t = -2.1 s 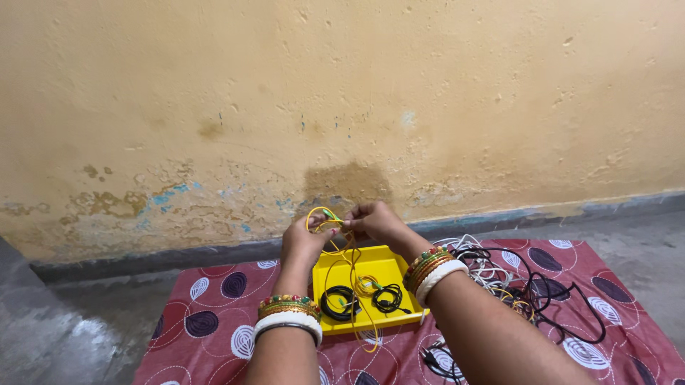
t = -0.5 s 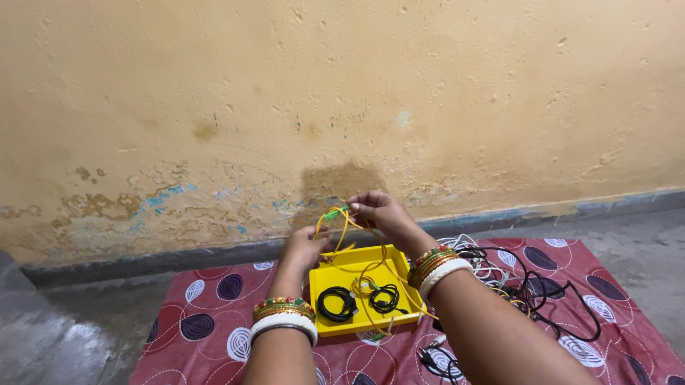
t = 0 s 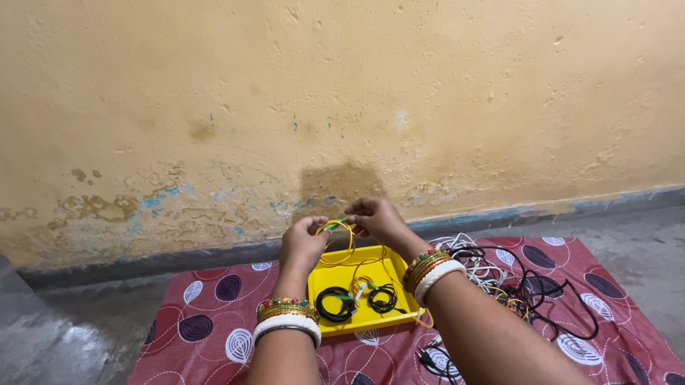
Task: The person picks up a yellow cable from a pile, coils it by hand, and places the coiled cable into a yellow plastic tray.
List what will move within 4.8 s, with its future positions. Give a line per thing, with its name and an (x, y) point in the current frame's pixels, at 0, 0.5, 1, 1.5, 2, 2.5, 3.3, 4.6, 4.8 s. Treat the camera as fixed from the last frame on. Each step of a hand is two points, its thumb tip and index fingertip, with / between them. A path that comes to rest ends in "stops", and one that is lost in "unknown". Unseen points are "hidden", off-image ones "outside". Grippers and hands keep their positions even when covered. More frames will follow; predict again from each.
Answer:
yellow cable with green connectors: (349, 244) (352, 251) (376, 250) (372, 245) (368, 245) (365, 245) (365, 244) (389, 270) (379, 266)
left hand: (329, 232)/(324, 222) (335, 239)/(326, 236) (339, 281)/(335, 276) (365, 260)/(367, 257) (339, 221)/(334, 221) (331, 216)/(331, 222) (299, 237)/(305, 240) (313, 206)/(314, 208) (345, 217)/(337, 223)
right hand: (350, 218)/(348, 214) (351, 218)/(348, 214) (375, 193)/(371, 189) (365, 192)/(363, 186) (357, 224)/(353, 230) (343, 231)/(345, 216) (403, 197)/(397, 202) (358, 226)/(358, 234) (346, 232)/(353, 237)

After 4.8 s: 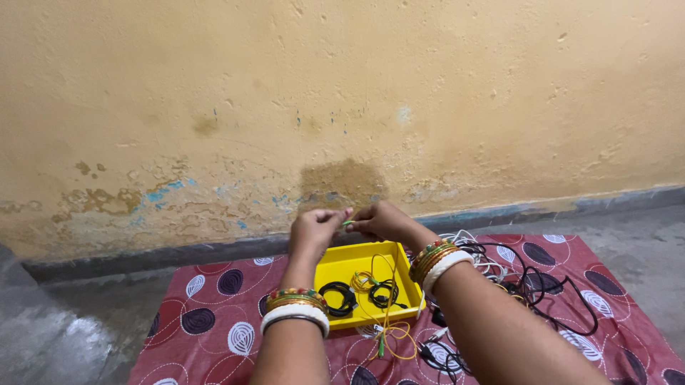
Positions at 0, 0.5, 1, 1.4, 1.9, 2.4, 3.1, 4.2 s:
yellow cable with green connectors: (381, 262) (370, 224) (363, 223) (353, 251) (370, 178) (344, 235) (337, 233) (343, 226)
left hand: (348, 213)/(340, 220) (276, 210)/(274, 213) (335, 245)/(331, 214) (351, 227)/(345, 216) (333, 212)/(337, 222) (317, 207)/(325, 201) (331, 220)/(337, 222) (318, 198)/(332, 206)
right hand: (349, 228)/(355, 233) (378, 228)/(385, 233) (366, 227)/(367, 228) (357, 206)/(362, 221) (402, 165)/(396, 167) (359, 249)/(356, 251) (332, 224)/(342, 226) (352, 218)/(350, 223)

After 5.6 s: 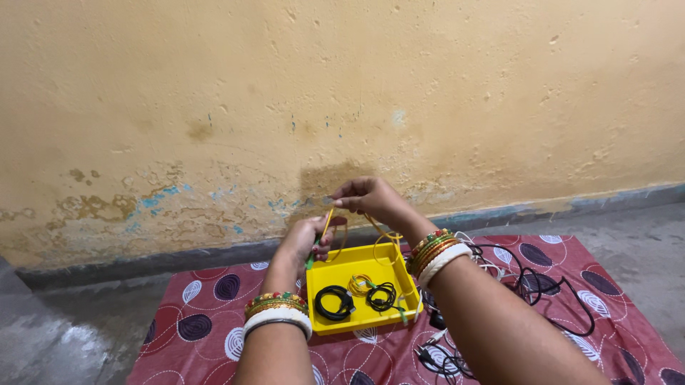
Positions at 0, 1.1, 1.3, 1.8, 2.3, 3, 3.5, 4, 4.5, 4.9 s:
yellow cable with green connectors: (340, 230) (298, 224) (328, 245) (346, 221) (319, 209) (326, 214) (307, 214) (323, 223) (313, 219) (319, 227)
left hand: (327, 220)/(343, 222) (225, 216)/(247, 212) (264, 206)/(284, 213) (344, 212)/(336, 230) (266, 203)/(287, 214) (331, 212)/(322, 224) (246, 203)/(270, 205) (300, 195)/(316, 209) (288, 196)/(304, 193) (315, 208)/(327, 210)
right hand: (339, 204)/(337, 200) (399, 254)/(390, 249) (369, 229)/(369, 226) (339, 217)/(345, 220) (375, 209)/(384, 232) (347, 205)/(373, 227) (389, 273)/(400, 275) (351, 237)/(348, 227) (351, 238)/(352, 240) (328, 272)/(334, 268)

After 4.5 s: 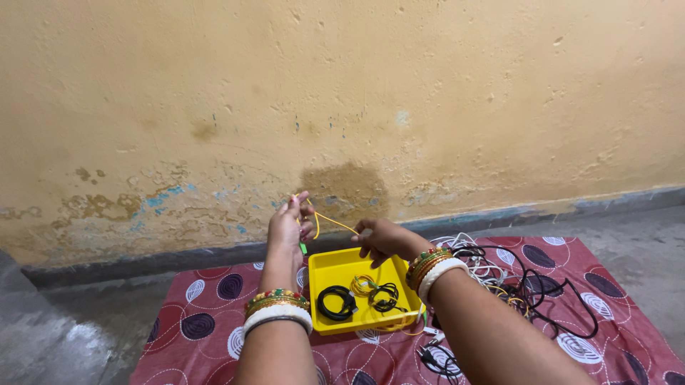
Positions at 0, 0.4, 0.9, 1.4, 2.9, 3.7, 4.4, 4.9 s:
yellow cable with green connectors: (317, 218) (323, 226) (323, 219) (329, 217) (332, 206) (306, 211) (326, 230) (331, 223)
left hand: (292, 195)/(308, 192) (318, 207)/(330, 209) (301, 204)/(317, 212) (305, 188)/(326, 202) (312, 180)/(328, 192) (276, 194)/(291, 189) (324, 206)/(330, 219) (311, 195)/(320, 210)
right hand: (354, 238)/(356, 240) (331, 271)/(337, 267) (351, 206)/(350, 209) (341, 219)/(342, 228) (351, 223)/(355, 218) (352, 229)/(352, 229) (333, 219)/(339, 207) (356, 211)/(350, 210)

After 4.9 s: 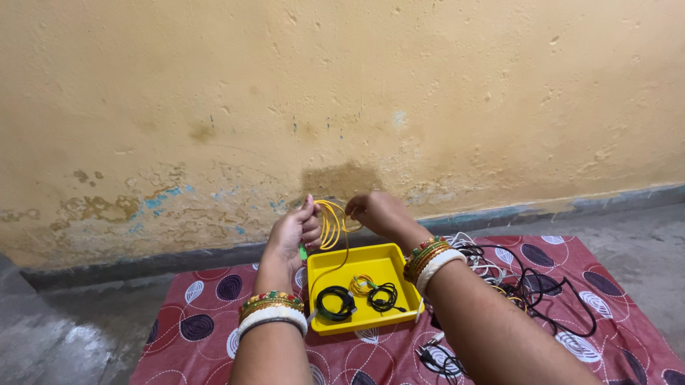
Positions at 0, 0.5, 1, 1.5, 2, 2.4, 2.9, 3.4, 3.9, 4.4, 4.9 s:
yellow cable with green connectors: (330, 225) (315, 223) (326, 219) (326, 217) (328, 216) (330, 217) (336, 220) (312, 227) (322, 225) (318, 230) (309, 226)
left hand: (309, 197)/(318, 212) (296, 207)/(304, 219) (335, 214)/(329, 230) (333, 221)/(331, 228) (329, 206)/(335, 213) (332, 211)/(337, 214) (340, 223)/(331, 228) (305, 236)/(296, 235) (325, 239)/(322, 243) (312, 216)/(314, 231) (288, 201)/(299, 217)
right hand: (355, 213)/(349, 211) (360, 216)/(360, 218) (343, 205)/(344, 210) (341, 214)/(343, 220) (338, 219)/(343, 217) (337, 221)/(340, 226) (357, 201)/(351, 207) (379, 228)/(391, 214) (368, 200)/(364, 195) (356, 216)/(352, 218) (384, 261)/(377, 267)

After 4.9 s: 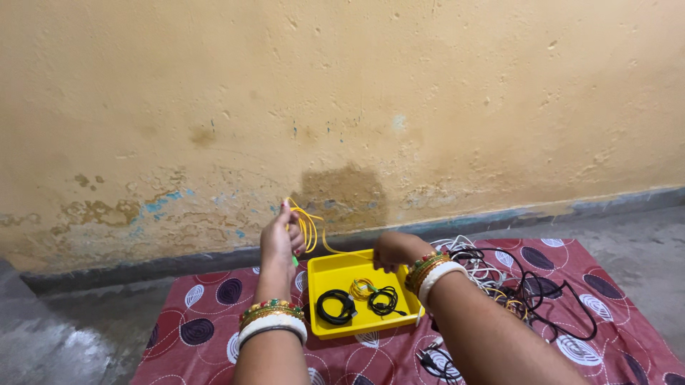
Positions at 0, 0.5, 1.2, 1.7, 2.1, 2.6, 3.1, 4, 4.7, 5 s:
yellow cable with green connectors: (307, 228) (319, 225) (307, 210) (321, 221) (326, 217) (313, 223) (316, 223) (325, 215) (326, 214) (334, 208)
left hand: (286, 204)/(297, 220) (297, 197)/(310, 212) (283, 181)/(307, 183) (325, 209)/(334, 220) (305, 189)/(333, 202) (313, 203)/(322, 201) (314, 211)/(325, 216) (300, 184)/(308, 204) (310, 192)/(317, 208) (320, 192)/(328, 197)
right hand: (382, 263)/(375, 269) (334, 232)/(335, 204) (328, 255)/(330, 265) (329, 231)/(336, 234) (348, 196)/(345, 192) (324, 267)/(333, 269) (329, 210)/(334, 209) (332, 198)/(325, 201) (328, 207)/(327, 205) (337, 200)/(338, 196)

